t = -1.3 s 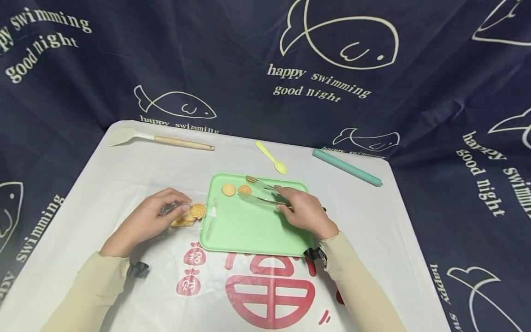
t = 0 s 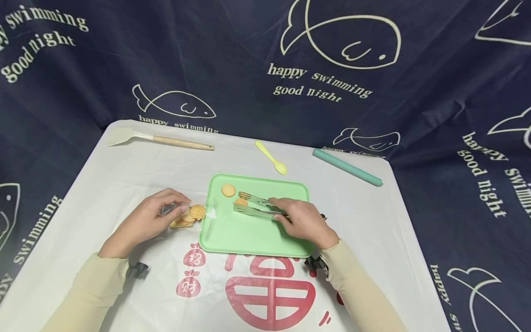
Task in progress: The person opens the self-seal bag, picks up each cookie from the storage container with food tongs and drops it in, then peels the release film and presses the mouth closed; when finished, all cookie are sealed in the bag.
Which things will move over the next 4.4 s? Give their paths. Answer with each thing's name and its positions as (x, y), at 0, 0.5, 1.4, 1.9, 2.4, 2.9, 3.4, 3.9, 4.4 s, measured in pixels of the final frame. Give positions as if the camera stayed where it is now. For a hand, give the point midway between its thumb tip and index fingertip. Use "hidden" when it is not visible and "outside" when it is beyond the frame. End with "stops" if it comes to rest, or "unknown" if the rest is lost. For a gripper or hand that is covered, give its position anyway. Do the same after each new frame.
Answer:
metal food tongs: (268, 208) (258, 211) (217, 213) (216, 214) (249, 198) (255, 197) (261, 203) (256, 201) (255, 201)
round patterned cookie: (241, 203) (230, 209) (188, 214) (186, 220) (183, 226) stops
right hand: (277, 209) (268, 214) (229, 215) (226, 215) (258, 201) (263, 199) (269, 203) (265, 203) (265, 202)

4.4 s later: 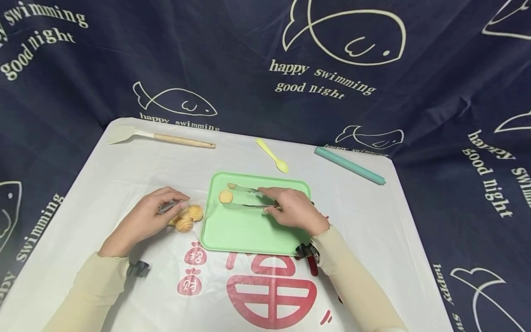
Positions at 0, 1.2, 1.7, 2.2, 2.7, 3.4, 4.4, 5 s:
metal food tongs: (256, 199) (227, 213) (220, 209) (227, 210) (243, 211) (332, 215) (332, 222) (333, 225)
round smooth cookie: (226, 196) (195, 212) (190, 208) stops
right hand: (266, 201) (237, 214) (230, 211) (235, 212) (251, 212) (338, 209) (339, 217) (238, 227)

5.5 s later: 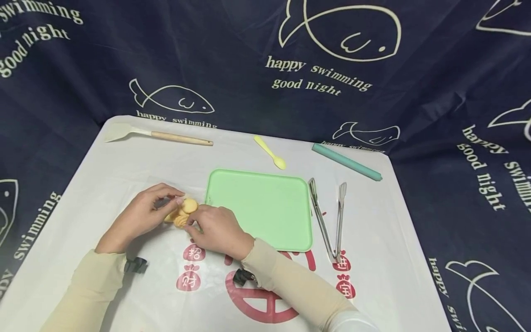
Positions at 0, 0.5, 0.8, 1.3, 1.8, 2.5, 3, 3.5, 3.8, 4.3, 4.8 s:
clear self-seal bag with cookies: (183, 213) (183, 213) (183, 212) (193, 204) (195, 205) (194, 207) (195, 209) stops
thin clear release film strip: hidden hidden hidden hidden hidden hidden (212, 194) (225, 203) (241, 246) (241, 297) hidden
left hand: (186, 199) (204, 188) (206, 190) (198, 178) (207, 181) (208, 186) (210, 192) (210, 185) (212, 182) stops
right hand: (191, 228) (193, 228) (194, 226) (201, 224) (214, 195) (215, 184) (223, 192) (240, 201) (253, 247) (257, 294) (274, 230)

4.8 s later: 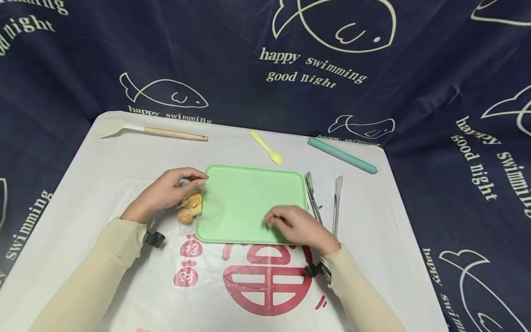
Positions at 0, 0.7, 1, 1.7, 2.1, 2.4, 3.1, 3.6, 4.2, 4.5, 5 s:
clear self-seal bag with cookies: (193, 206) (192, 203) (193, 201) (191, 200) (192, 198) (191, 181) (239, 177) (247, 184) (245, 186) (248, 184) (249, 184)
left hand: (209, 180) (196, 225) (206, 223) (201, 221) (191, 216) (162, 188) (207, 159) (223, 164) (221, 160) (229, 164) (232, 167)
right hand: (271, 225) (206, 181) (209, 184) (209, 188) (213, 182) (225, 155) (285, 158) (294, 167) (289, 171) (291, 172) (291, 177)

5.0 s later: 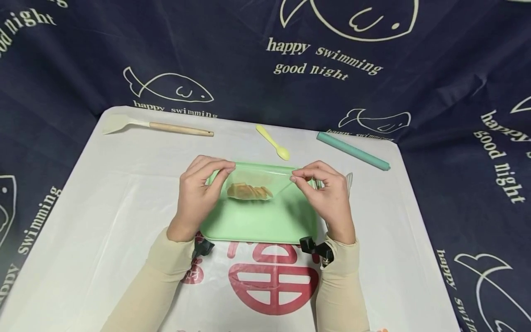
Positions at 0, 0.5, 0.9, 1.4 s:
clear self-seal bag with cookies: (255, 184) (257, 188) (239, 194) (179, 214)
left hand: (237, 166) (237, 169) (215, 183) (158, 180)
right hand: (299, 177) (302, 177) (285, 188) (217, 195)

